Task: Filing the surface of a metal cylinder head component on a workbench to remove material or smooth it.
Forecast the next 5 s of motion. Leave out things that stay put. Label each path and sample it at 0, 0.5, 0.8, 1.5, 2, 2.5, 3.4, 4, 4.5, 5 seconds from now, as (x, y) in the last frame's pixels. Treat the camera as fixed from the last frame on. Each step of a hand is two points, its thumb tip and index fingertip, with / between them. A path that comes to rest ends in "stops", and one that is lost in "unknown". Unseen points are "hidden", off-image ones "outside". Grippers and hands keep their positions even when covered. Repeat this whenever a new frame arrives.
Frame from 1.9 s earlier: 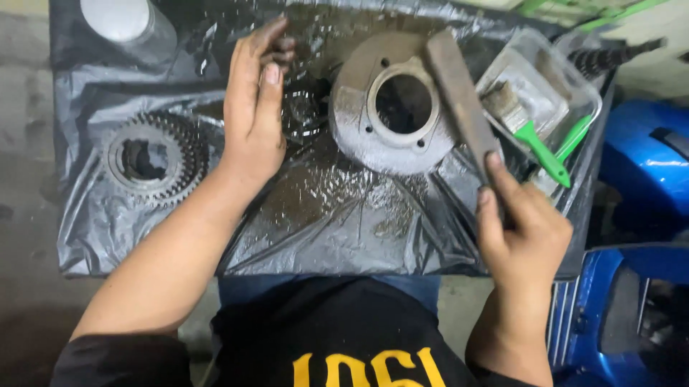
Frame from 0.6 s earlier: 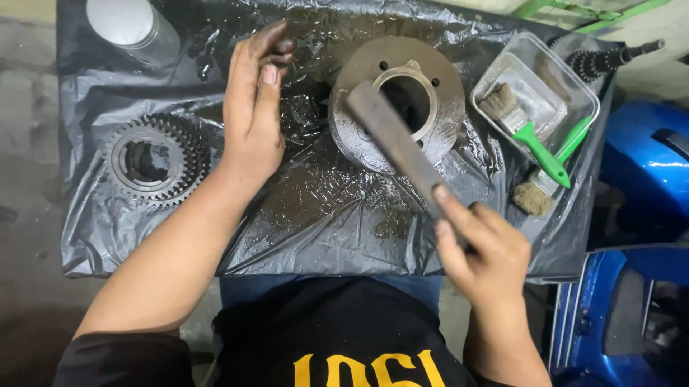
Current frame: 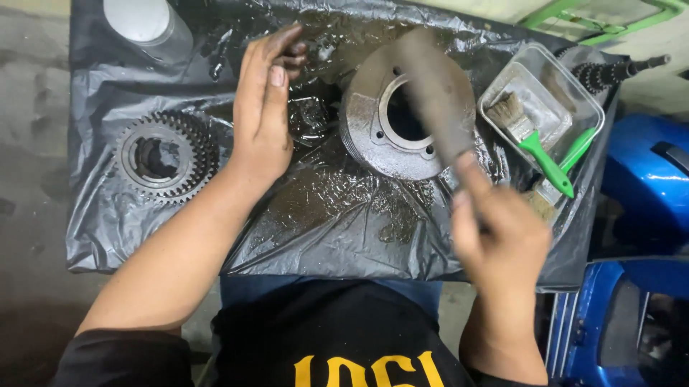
flat metal file: (446, 120) (387, 162) (393, 156) (416, 141) (399, 152) (479, 114) (395, 147) (472, 109) (481, 112) (573, 94)
left hand: (276, 71)/(297, 27) (280, 72)/(300, 28) (281, 71)/(300, 28) (283, 72)/(300, 28) (285, 71)/(304, 29) (284, 73)/(303, 31) (285, 71)/(304, 31) (283, 70)/(304, 30) (284, 70)/(302, 30) (291, 64)/(311, 29)
right hand: (460, 197)/(463, 166) (438, 221)/(438, 193) (439, 218)/(440, 190) (447, 206)/(449, 175) (451, 209)/(445, 186) (485, 186)/(491, 156) (444, 212)/(444, 183) (484, 181)/(488, 152) (493, 181)/(502, 148) (580, 165)/(549, 133)

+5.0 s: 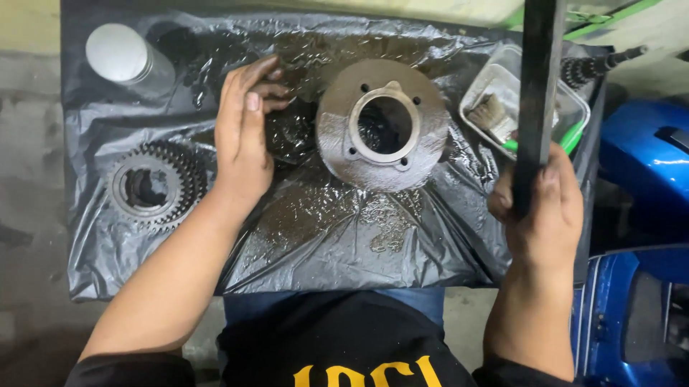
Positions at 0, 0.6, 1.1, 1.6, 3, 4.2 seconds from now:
flat metal file: (537, 99) (515, 39) (516, 38) (508, 38) (451, 69) (431, 79)
left hand: (254, 96)/(274, 59) (264, 110)/(292, 78) (281, 110)/(296, 86) (281, 108)/(293, 90) (287, 110)/(297, 91) (289, 113)/(302, 92)
right hand: (549, 169)/(521, 137) (520, 103)/(484, 94) (530, 100)/(494, 92) (531, 99)/(492, 90) (500, 109)/(488, 101) (483, 118)/(473, 106)

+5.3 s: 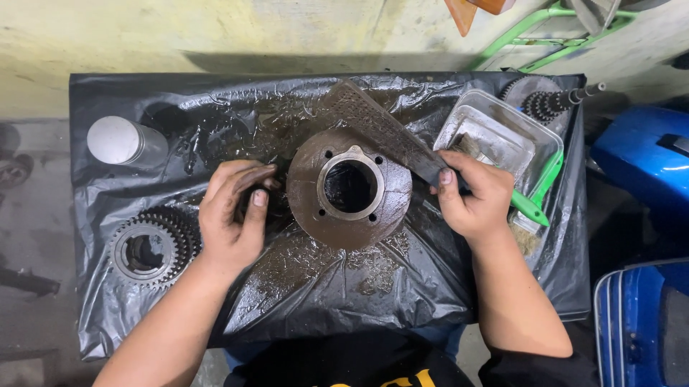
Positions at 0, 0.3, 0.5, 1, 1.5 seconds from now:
flat metal file: (392, 135) (390, 143) (375, 178) (390, 195) (407, 189)
right hand: (444, 171)/(435, 159) (443, 176)/(434, 157) (436, 186)/(415, 172) (425, 198)/(432, 169) (463, 168)/(455, 172)

